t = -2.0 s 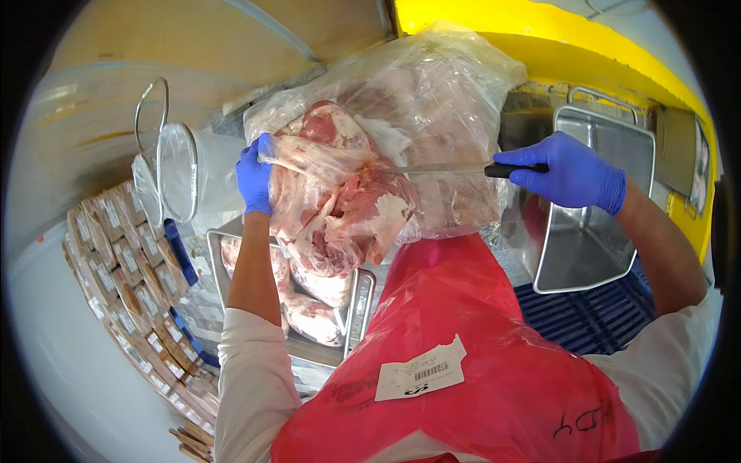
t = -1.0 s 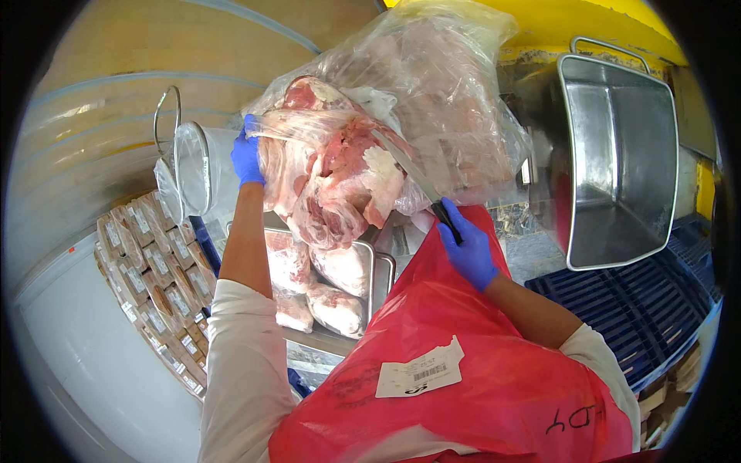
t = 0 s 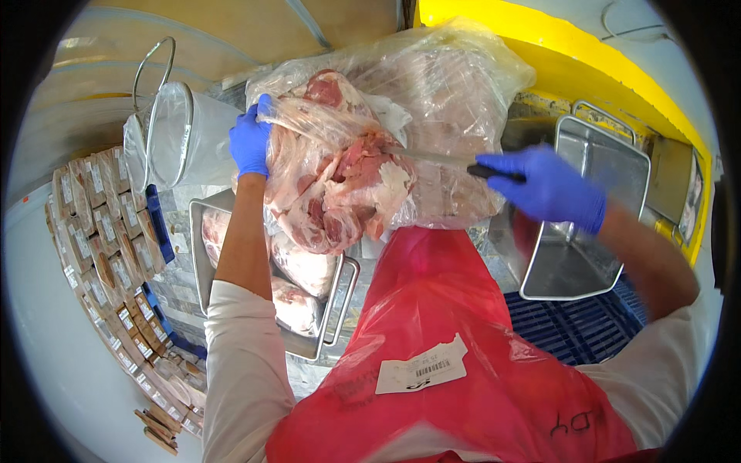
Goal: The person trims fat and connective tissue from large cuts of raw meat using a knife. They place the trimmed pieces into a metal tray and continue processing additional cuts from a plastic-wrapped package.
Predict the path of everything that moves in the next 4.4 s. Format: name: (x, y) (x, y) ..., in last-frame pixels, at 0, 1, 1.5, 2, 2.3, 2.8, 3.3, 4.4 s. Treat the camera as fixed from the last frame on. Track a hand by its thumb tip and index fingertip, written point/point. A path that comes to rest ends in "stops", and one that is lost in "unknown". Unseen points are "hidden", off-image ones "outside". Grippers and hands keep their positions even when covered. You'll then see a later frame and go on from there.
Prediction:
black-handled knife: (452, 162) (418, 214) (462, 186) (448, 137) (441, 195) (419, 194) (453, 206) (446, 192)
clear plastic meat wrapper: (308, 123) (299, 112) (310, 113) (321, 113) (313, 120) (311, 107) (304, 119) (311, 122)
left hand: (267, 106)/(258, 107) (259, 98)/(250, 103) (268, 101)/(261, 106) (274, 101)/(267, 109) (267, 104)/(261, 111) (266, 92)/(259, 100) (278, 122)/(250, 88) (297, 119)/(257, 109)
right hand: (494, 183)/(486, 166) (429, 248)/(434, 223) (513, 230)/(507, 197) (499, 149)/(479, 127) (475, 236)/(474, 203) (444, 254)/(453, 226) (490, 262)/(496, 232) (472, 240)/(471, 211)

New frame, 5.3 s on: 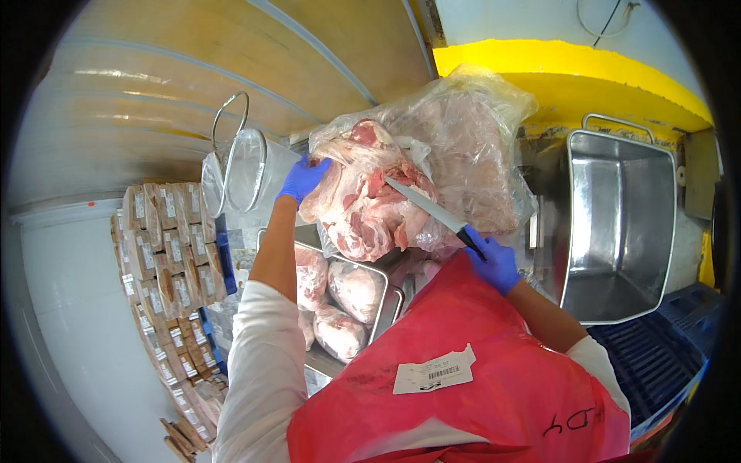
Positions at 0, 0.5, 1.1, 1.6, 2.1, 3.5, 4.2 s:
black-handled knife: (439, 214) (464, 159) (443, 149) stops
large raw meat cut: (367, 191) (377, 179) (372, 183) (366, 187) stops
clear plastic meat wrapper: (342, 159) (344, 155) (352, 163) (346, 163) (342, 169) (342, 176) (348, 172)
left hand: (328, 160)/(312, 154) (389, 177)/(368, 171) (381, 184)/(369, 184) (376, 185)/(367, 186) (378, 185)/(369, 183) (384, 191)/(370, 187) (385, 193)/(371, 184)
right hand: (467, 252)/(467, 228) (484, 206)/(493, 184) (410, 171)/(413, 166) (401, 176)/(396, 166) (390, 183)/(393, 176) (377, 158)/(377, 160) (389, 159)/(398, 163)

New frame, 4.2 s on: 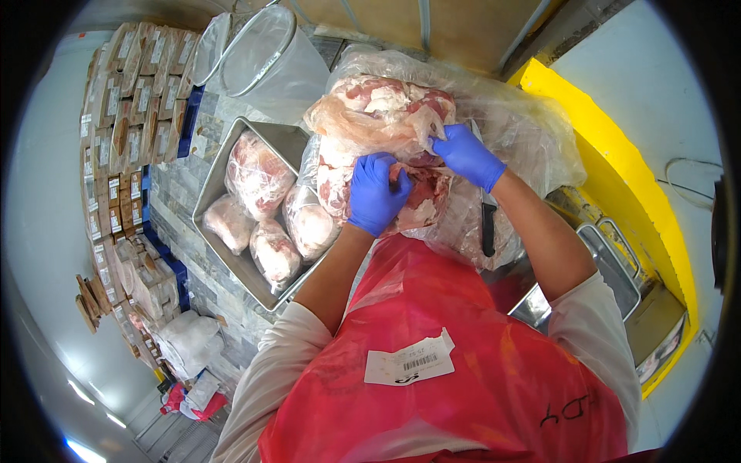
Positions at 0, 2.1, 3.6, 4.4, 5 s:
large raw meat cut: (382, 153) (393, 148) stops
clear plastic meat wrapper: (376, 128) (392, 131) (399, 133) stops
right hand: (426, 140)/(430, 146) (449, 178)/(457, 171) stops

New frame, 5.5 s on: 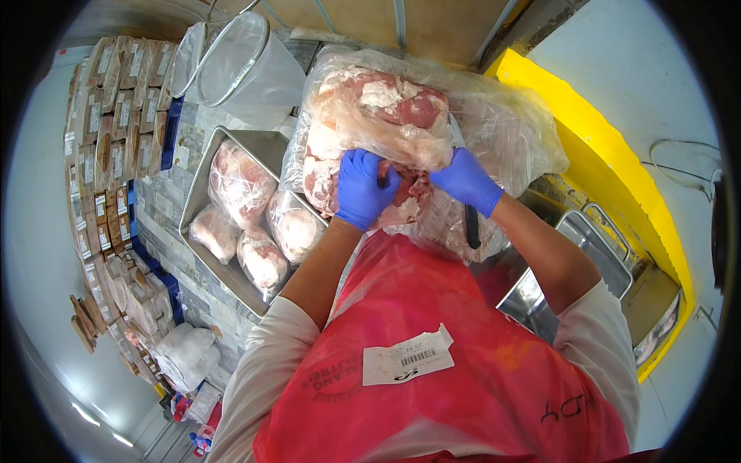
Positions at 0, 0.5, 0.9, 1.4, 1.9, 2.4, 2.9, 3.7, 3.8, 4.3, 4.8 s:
left hand: (389, 171)/(384, 157) (392, 170)/(386, 158) (391, 169)/(386, 158) (391, 170)/(384, 158) (391, 165)/(386, 157) (392, 170)/(387, 160) (394, 169)/(389, 161) (392, 169)/(386, 161) (398, 168)/(391, 157) (395, 170)/(388, 157) (404, 182)/(378, 154)
right hand: (431, 168)/(440, 163) (433, 169)/(440, 163) (428, 163)/(436, 160) (429, 164)/(436, 158) (436, 168)/(440, 158) (433, 166)/(435, 155) (436, 160)/(445, 162) (435, 169)/(445, 164) (446, 165)/(453, 163) (456, 161)/(461, 153) (454, 166)/(458, 152)

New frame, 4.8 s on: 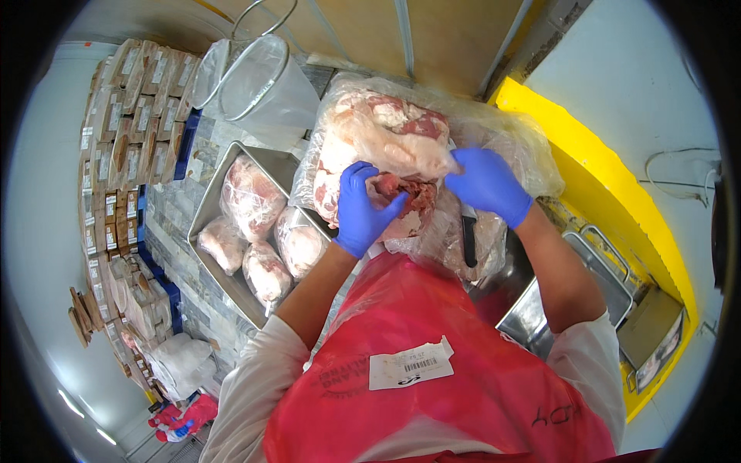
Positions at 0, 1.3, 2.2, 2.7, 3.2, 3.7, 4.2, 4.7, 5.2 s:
clear plastic meat wrapper: (388, 144) (328, 147) outside outside (170, 2) hidden hidden hidden hidden
left hand: (402, 196)/(379, 168) (334, 161)/(308, 141) outside unknown
right hand: (447, 180)/(452, 169) (378, 232)/(376, 200) (464, 259)/(470, 240) (462, 221)/(467, 199) (471, 242)/(479, 226) (451, 246)/(460, 243) (454, 228)/(426, 225) (447, 211)/(422, 197) (449, 217)/(434, 211)

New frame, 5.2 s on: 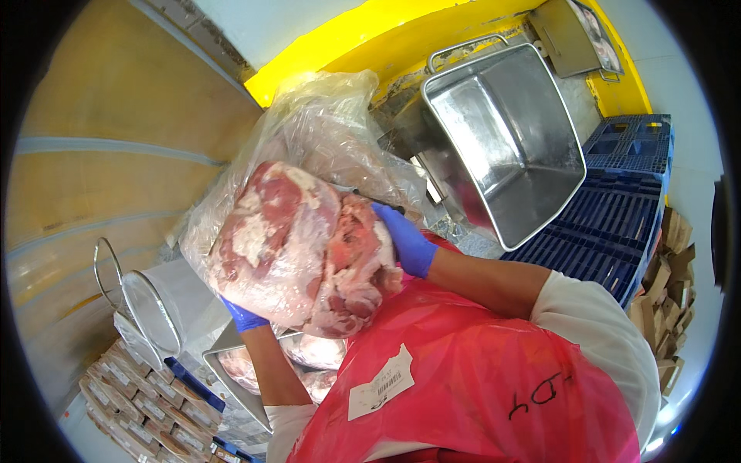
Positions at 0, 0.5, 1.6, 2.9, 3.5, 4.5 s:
large raw meat cut: (303, 250) (309, 223) (333, 148) (333, 148) hidden hidden
steel tub cart with handle: (284, 365) (284, 365) (284, 365) (298, 383) (305, 398) (306, 368)
plastic-wrapped meat cut with blue label: (318, 385) (318, 385) (318, 385) (318, 385) (318, 385) (342, 362)
left hand: (254, 259)/(240, 251) (240, 206)/(251, 195) (278, 217)/(304, 214) (383, 387)/(386, 386) (363, 406)/(365, 393) (369, 366)/(372, 360)
right hand: (375, 208)/(361, 217) (392, 226)/(373, 218) (368, 166)/(350, 176) (450, 222)/(459, 213) (320, 329)/(321, 316) (304, 373)/(303, 354)

